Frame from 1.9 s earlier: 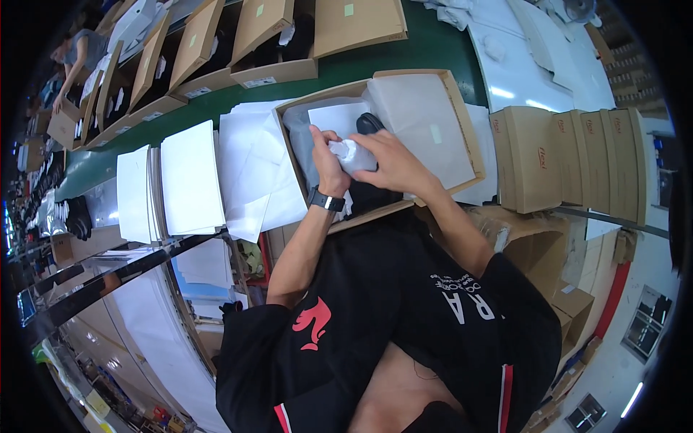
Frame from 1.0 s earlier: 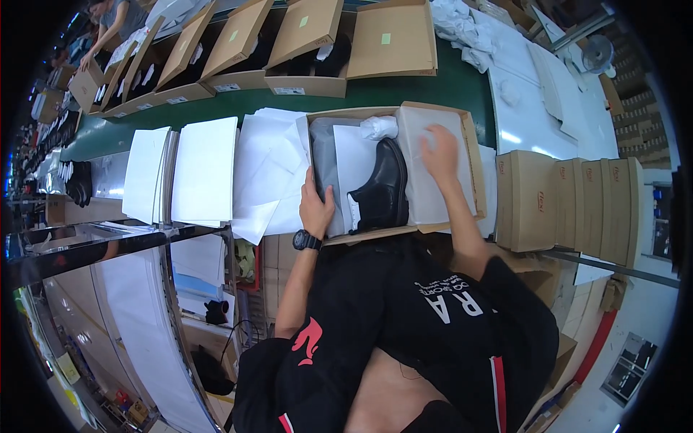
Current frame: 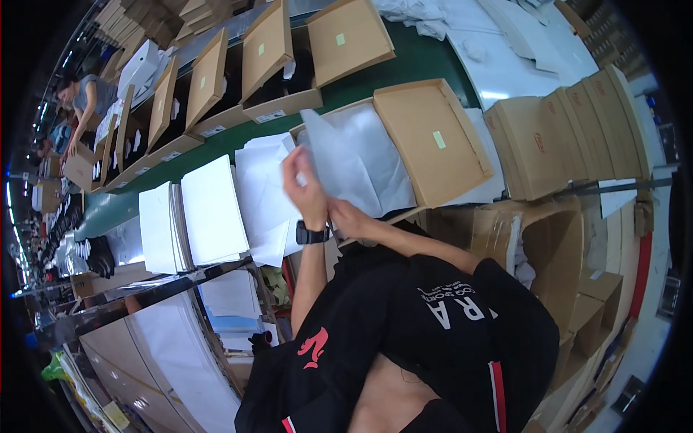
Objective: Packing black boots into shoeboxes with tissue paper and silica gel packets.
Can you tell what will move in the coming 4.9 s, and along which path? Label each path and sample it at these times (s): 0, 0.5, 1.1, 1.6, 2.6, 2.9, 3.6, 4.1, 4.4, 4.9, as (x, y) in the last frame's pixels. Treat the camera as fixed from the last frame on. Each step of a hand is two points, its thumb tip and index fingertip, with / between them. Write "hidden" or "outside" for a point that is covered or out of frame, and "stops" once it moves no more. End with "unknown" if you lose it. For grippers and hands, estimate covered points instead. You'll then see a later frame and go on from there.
brown flexi shoebox: (390, 162) (384, 158) (355, 168) (452, 142) (562, 136) stops
brown flexi shoebox: (312, 70) (312, 70) (312, 70) (312, 70) (312, 70) (315, 65) (400, 133) (395, 123) (376, 132) (341, 109)
black ankle boot: hidden hidden hidden hidden hidden hidden (354, 152) (355, 149) (442, 76) (534, 199)
black ankle boot: hidden hidden hidden hidden hidden hidden (385, 143) (383, 134) (454, 44) (552, 189)
left hand: (308, 164)/(302, 152) (369, 199)/(334, 163) (309, 183)/(313, 177) (394, 148)/(402, 149) (338, 178)/(338, 170) (364, 199)/(358, 186) (361, 213)/(351, 207) (372, 200)/(358, 198) (351, 156)/(333, 152) (274, 80)/(264, 101)
right hand: (327, 208)/(321, 191) (465, 199)/(453, 194) (401, 192)/(404, 175) (525, 190)/(531, 173) (370, 95)/(380, 91) (349, 68)/(363, 67) (463, 158)/(483, 152) (364, 148)/(381, 138) (487, 72)/(486, 74) (569, 224)/(571, 215)

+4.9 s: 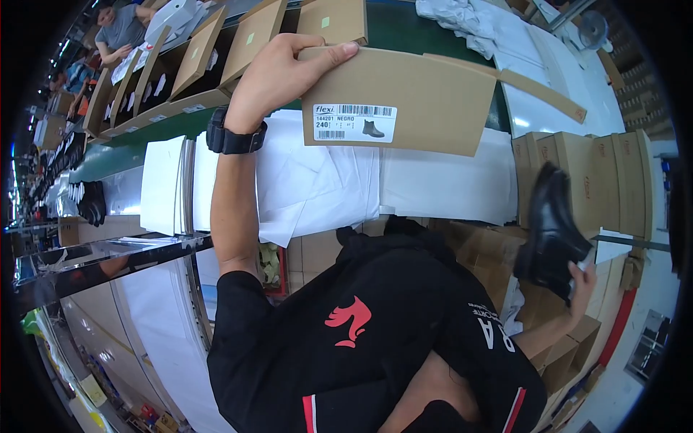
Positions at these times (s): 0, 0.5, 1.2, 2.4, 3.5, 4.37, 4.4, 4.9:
brown flexi shoebox: (401, 103) (424, 141) (412, 153) stops
black ankle boot: (547, 233) (493, 204) hidden hidden hidden hidden hidden hidden
black ankle boot: (563, 227) (514, 197) hidden hidden hidden hidden hidden hidden
translucent tissue sheet: hidden hidden (177, 343) (259, 235) (459, 139) (490, 143) (489, 145) (448, 149)
left hand: (356, 55)/(330, 72) (351, 192)/(339, 191) (155, 289)/(148, 292) (250, 248)/(224, 237) (342, 91)/(330, 97) (377, 145)/(356, 97) (379, 156)/(365, 103) (374, 198)/(382, 144)
right hand: (573, 263)/(576, 256) (508, 207)/(520, 199) (477, 105)/(477, 92) (425, 113)/(416, 93) (560, 147)/(571, 140) (483, 140)/(492, 107) (466, 155)/(469, 114) (399, 195)/(388, 157)

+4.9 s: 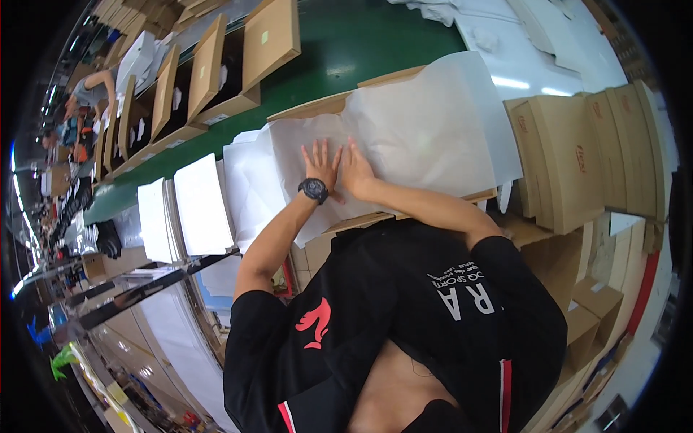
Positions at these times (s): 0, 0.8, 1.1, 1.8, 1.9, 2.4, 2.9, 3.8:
black ankle boot: hidden (463, 201) (468, 210) (321, 145) (328, 139) (316, 147) (306, 150) hidden
translucent tissue sheet: (390, 146) (327, 186) (327, 186) (327, 186) (327, 186) (327, 186) (290, 190) (366, 129)
left hand: (340, 202)/(339, 147) (263, 195)/(253, 197) (277, 201)/(259, 200) (315, 187)/(298, 150) (297, 169)/(302, 148) (272, 198)/(263, 199) (205, 211)/(204, 198) (328, 204)/(301, 171)
right hand: (362, 197)/(344, 160) (470, 194)/(497, 170) (480, 208)/(501, 194) (344, 226)/(368, 154) (307, 206)/(321, 156) (300, 169)/(307, 158) (296, 165)/(307, 159) (323, 195)/(320, 174)

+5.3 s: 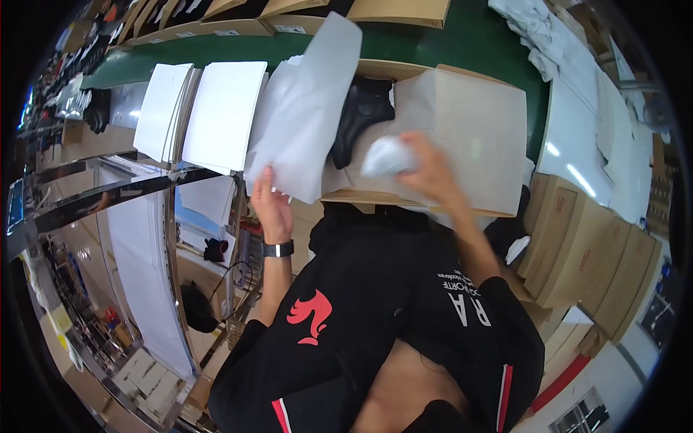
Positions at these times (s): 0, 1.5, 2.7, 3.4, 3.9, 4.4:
black ankle boot: (509, 233) (509, 233) (520, 247) (581, 250) (467, 150) (394, 161)
translucent tissue sheet: (406, 130) (431, 143) (471, 152) stops
white paper divider sheet: (225, 115) (225, 115) (215, 111) (373, 132) (387, 140) (379, 112)
left hand: (266, 171)/(271, 164) (397, 123)/(406, 101) (180, 130)/(170, 128) (346, 150)/(344, 147) (359, 163)/(349, 155) (349, 170)/(357, 148)
right hand: (408, 168)/(412, 136) (369, 189)/(386, 184) (508, 253)/(511, 260) (556, 310)/(568, 239) (444, 196)/(465, 157) (376, 198)/(396, 160)

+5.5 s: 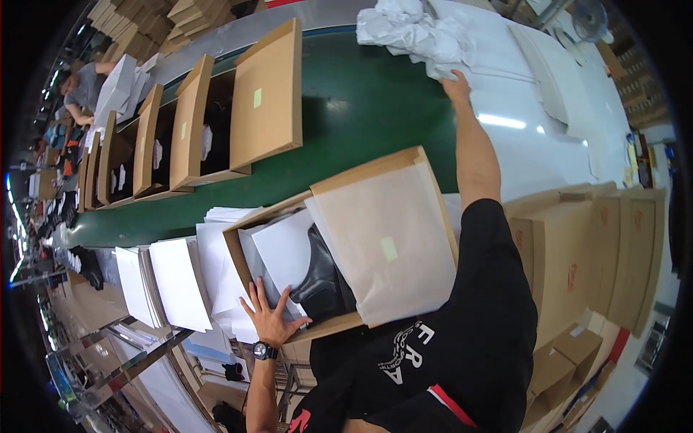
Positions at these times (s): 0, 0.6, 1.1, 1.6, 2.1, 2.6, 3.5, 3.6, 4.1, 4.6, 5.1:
brown flexi shoebox: (336, 254) (336, 254) (336, 254) (336, 254) (336, 254) (336, 254) (336, 254) (336, 254) (336, 254) (350, 248) (347, 248)
translucent tissue sheet: (384, 244) (384, 244) (384, 244) (384, 244) (384, 244) (384, 244) (384, 244) (384, 244) (384, 244) (384, 244) (370, 255)
crumpled white paper wad: (446, 71) (438, 71) (433, 76) (394, 149) stops
crumpled white paper wad: hidden hidden hidden outside (416, 96) (448, 98) hidden hidden hidden hidden hidden
crumpled white paper wad: hidden hidden hidden hidden hidden (459, 65) (323, 325) (311, 331) (296, 294) (299, 215) (310, 212)
left hand: (310, 322)/(287, 288) (304, 321)/(284, 291) (306, 322)/(285, 295) (305, 325)/(285, 297) (302, 327)/(283, 298) (305, 323)/(286, 296) (289, 292)/(301, 272) (281, 295)/(300, 274) (270, 280)/(281, 255) (258, 287)/(245, 273) (262, 283)/(255, 268)
right hand: (438, 80)/(449, 70) (442, 82)/(449, 83) (443, 76)/(443, 80) (425, 1)/outside (421, 88)/(424, 88) (450, 75)/(444, 65) (349, 317)/(357, 280) (330, 319)/(328, 291) (298, 296)/(300, 267) (310, 210)/(305, 203) (349, 259)/(375, 238)

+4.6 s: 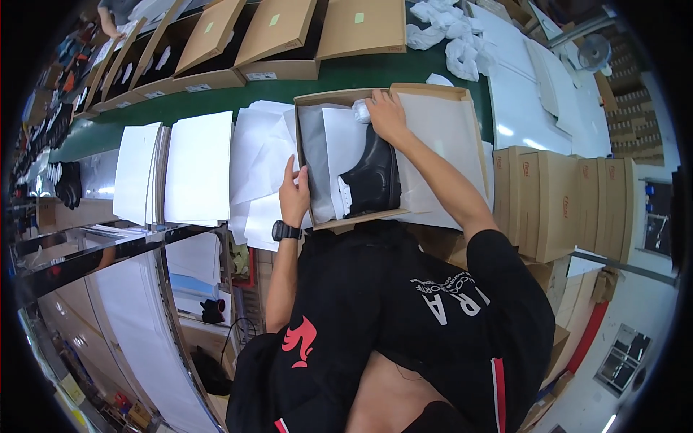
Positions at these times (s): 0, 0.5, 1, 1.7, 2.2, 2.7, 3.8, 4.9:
brown flexi shoebox: (390, 157) (386, 159) (384, 155) (394, 152) (346, 144) (343, 151) (574, 199) (589, 222)
translucent tissue sheet: (439, 152) (423, 149) (347, 154) (350, 155) (307, 154) hidden hidden hidden
brown flexi shoebox: (319, 38) (319, 38) (319, 38) (319, 38) (319, 38) (319, 38) (319, 38) (333, 33)
left hand: (304, 168)/(289, 155) (309, 166)/(303, 152) (295, 164)/(293, 154) (348, 156)/(310, 145) (265, 145)/(279, 144) (308, 150)/(315, 148) (568, 211)/(552, 180) (299, 241)/(303, 232)
right hand: (371, 110)/(367, 104) (399, 156)/(424, 141) (372, 157)/(383, 135) (484, 190)/(492, 187) (380, 202)/(375, 172) (358, 192)/(363, 166) (583, 262)/(592, 265) (371, 41)/(377, 49)

